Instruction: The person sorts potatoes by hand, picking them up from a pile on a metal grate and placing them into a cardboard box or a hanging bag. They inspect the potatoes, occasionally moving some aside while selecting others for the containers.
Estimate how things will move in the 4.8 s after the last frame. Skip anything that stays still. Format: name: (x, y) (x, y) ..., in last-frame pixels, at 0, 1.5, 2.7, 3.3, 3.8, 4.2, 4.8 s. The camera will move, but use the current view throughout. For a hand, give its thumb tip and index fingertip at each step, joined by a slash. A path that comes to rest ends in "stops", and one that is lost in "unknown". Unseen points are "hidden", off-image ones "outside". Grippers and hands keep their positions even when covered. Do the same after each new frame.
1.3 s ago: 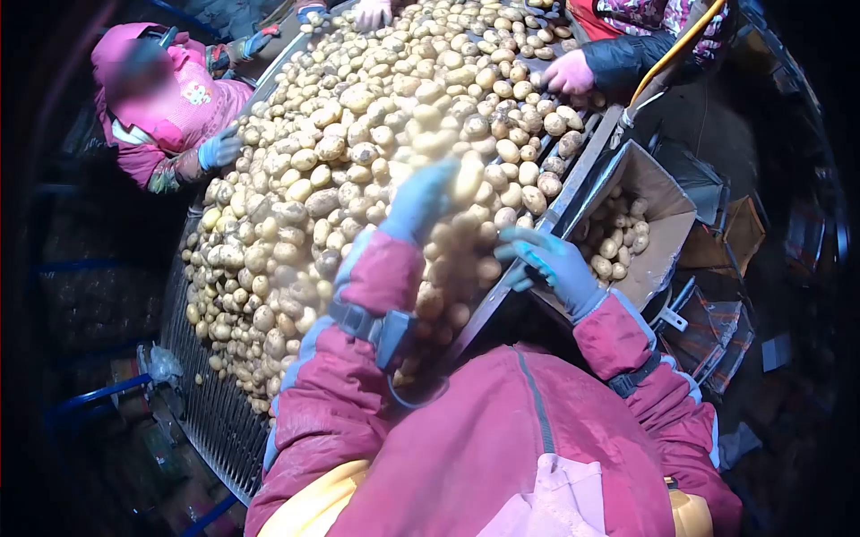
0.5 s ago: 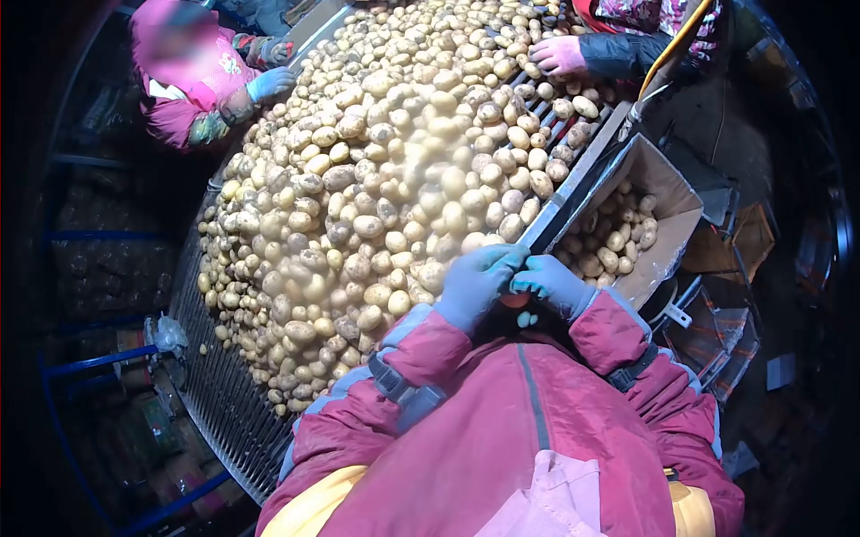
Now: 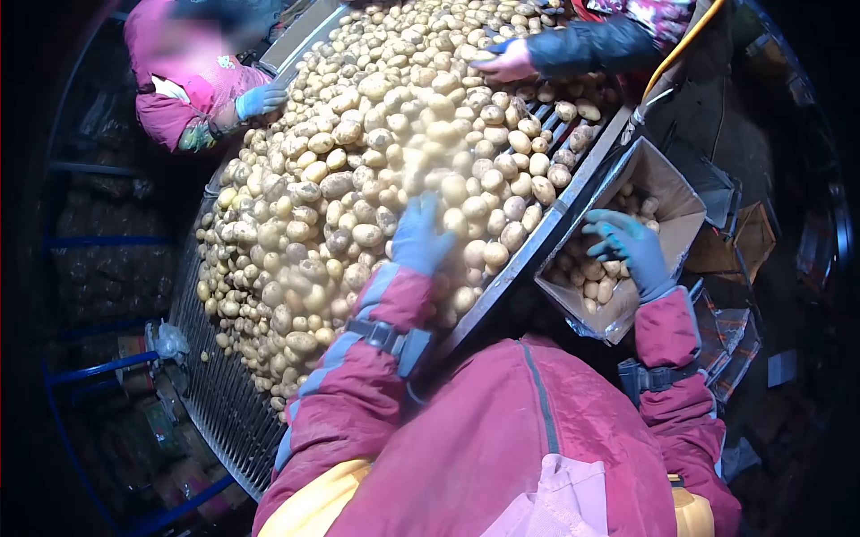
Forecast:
brownish potato: hidden hidden hidden hidden hidden (471, 59) (519, 234)
left hand: (454, 230)/(432, 192) (351, 109)/(328, 95) (376, 156)/(359, 135) (412, 166)/(396, 140) (486, 57)/(477, 36) (464, 53)/(473, 50) (531, 259)/(530, 194)
right hand: (600, 230)/(591, 216) (527, 173)/(534, 147) (526, 175)/(533, 151) (526, 173)/(534, 151) (529, 171)/(534, 147) (528, 171)/(534, 149) (555, 219)/(534, 215)

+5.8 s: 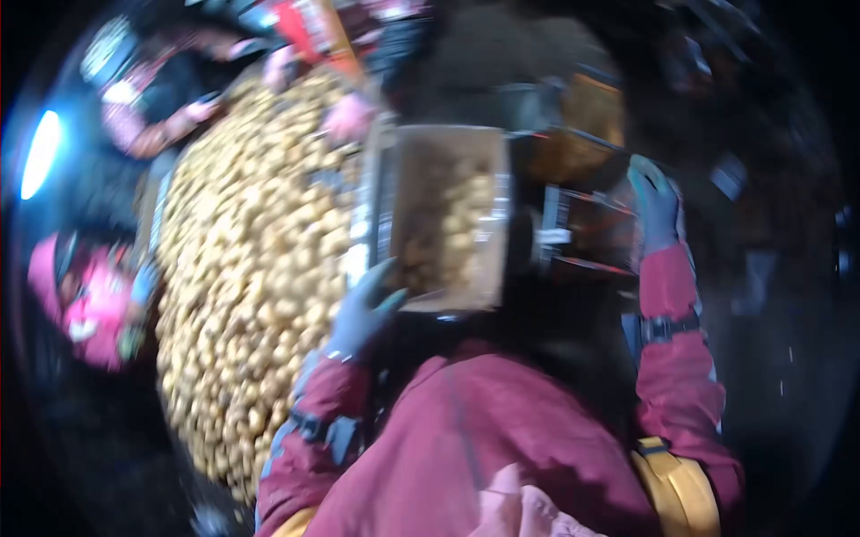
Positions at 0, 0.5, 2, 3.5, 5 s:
left hand: (401, 296)/(390, 261) (263, 324)/(229, 315) (216, 236)/(207, 223) (266, 227)/(244, 206) (224, 274)/(221, 271)
right hand: (632, 172)/(635, 161) (354, 207)/(348, 203) (319, 224)/(320, 216) (318, 229)/(314, 213) (316, 229)/(311, 212)

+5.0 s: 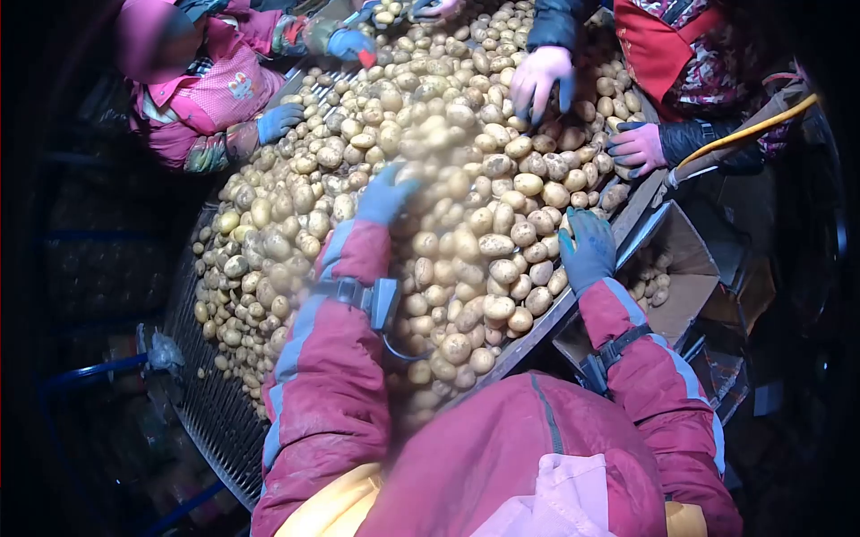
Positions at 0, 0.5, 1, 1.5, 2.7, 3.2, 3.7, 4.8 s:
long blemished potato: (411, 176) (418, 257) (538, 348) (552, 351) (612, 375) (704, 407) hidden hidden
left hand: (413, 176)/(403, 165) (398, 255)/(421, 249) (407, 317)/(380, 284) (457, 271)/(447, 251) (593, 344)/(595, 333) (501, 333)/(498, 304) (425, 390)/(388, 361) (334, 355)/(295, 334)
right hand: (564, 232)/(571, 211) (562, 241)/(570, 220) (532, 325)/(516, 326) (565, 311)/(530, 335) (621, 391)/(609, 353) (715, 396)/(722, 383) (629, 356)/(615, 347) (441, 320)/(437, 306)

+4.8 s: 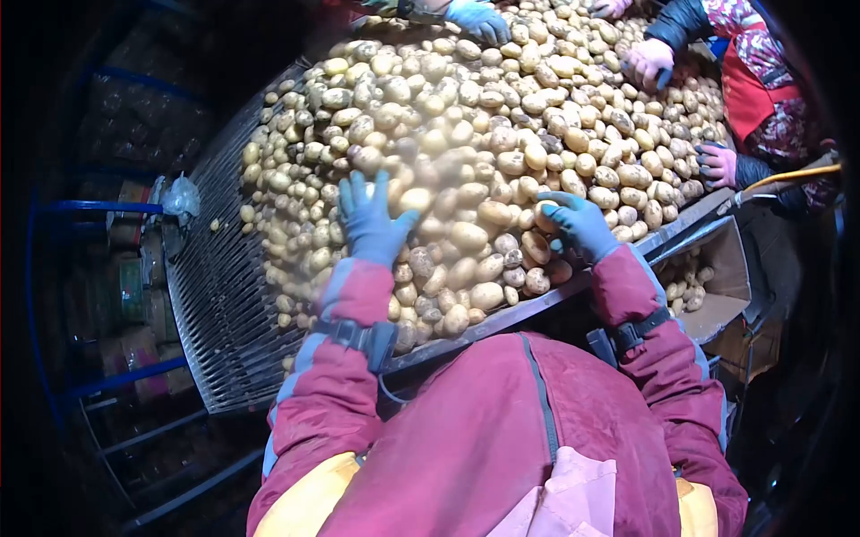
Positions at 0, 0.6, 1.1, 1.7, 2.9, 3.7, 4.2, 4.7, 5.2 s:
tan oval potato: (547, 215) (557, 261) (563, 281) (654, 335) (558, 284) (579, 317) (588, 333) (655, 321) hidden
pale oval potato: hidden hidden (412, 190) (642, 308) hidden hidden hidden hidden hidden
pale yellow potato: hidden hidden hidden hidden (490, 294) (490, 294) (488, 288) (632, 287) hidden
left hand: (413, 212)/(382, 175) (363, 200)/(355, 183) (415, 197)/(415, 177) (574, 299)/(571, 272) (470, 304)/(466, 271) (496, 312)/(489, 284) (502, 300)/(488, 270) (513, 286)/(508, 262) (487, 255)/(474, 225)
right hand: (547, 208)/(541, 199) (545, 240)/(531, 234) (550, 239)/(526, 244) (660, 300)/(642, 294) (550, 257)/(533, 269) (569, 286)/(547, 283) (575, 297)/(555, 300) (650, 287)/(636, 278) (615, 248)/(599, 247)

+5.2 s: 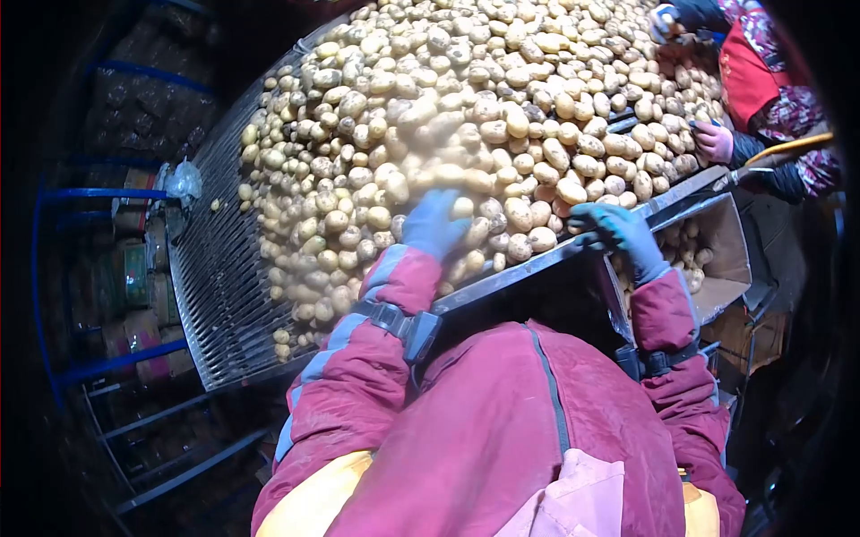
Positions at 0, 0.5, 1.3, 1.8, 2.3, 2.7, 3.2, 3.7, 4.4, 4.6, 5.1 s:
long tan potato: hidden hidden hidden hidden hidden (396, 175) (381, 182) (473, 252) (466, 269) (468, 280) (441, 311)
left hand: (467, 222)/(455, 193) (427, 195)/(412, 164) (430, 168)/(411, 147) (413, 204)/(404, 185) (404, 179)/(392, 158) (404, 182)/(390, 165) (375, 181)/(380, 165) (341, 234)/(312, 212) (350, 225)/(322, 198) (306, 290)/(278, 277) (371, 290)/(312, 287)
right hand: (596, 211)/(580, 212) (514, 232)/(501, 237) (515, 222)/(502, 226) (515, 219)/(502, 222) (513, 219)/(504, 223) (511, 224)/(500, 228) (490, 219)/(478, 226) (454, 222)/(440, 243) (442, 259)/(434, 253) (442, 271)/(436, 266) (412, 317)/(403, 313)

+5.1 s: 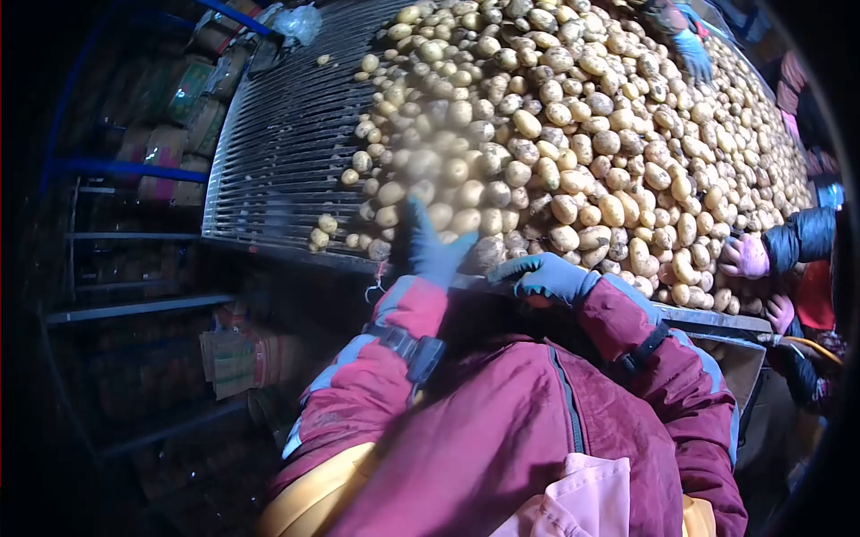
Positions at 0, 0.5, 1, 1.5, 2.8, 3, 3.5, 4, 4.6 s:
long tan potato: (540, 299) (554, 267) (609, 195) (657, 276) (621, 317) (619, 319) (707, 408) hidden hidden
yellow oval potato: hidden hidden hidden hidden (533, 151) (614, 276) (706, 381) hidden hidden
left hand: (474, 237)/(416, 197) (523, 200)/(476, 150) (546, 136)/(531, 91) (461, 154)/(459, 130) (549, 168)/(543, 141) (612, 290)/(624, 248) (530, 232)/(527, 213) (522, 227)/(507, 207) (507, 229)/(510, 206)
right hand: (512, 289)/(499, 279) (525, 244)/(520, 230) (597, 166)/(593, 161) (661, 242)/(648, 233) (622, 280)/(606, 270) (627, 281)/(617, 266) (719, 375)/(718, 365) (590, 276)/(590, 261) (560, 257)/(569, 238)

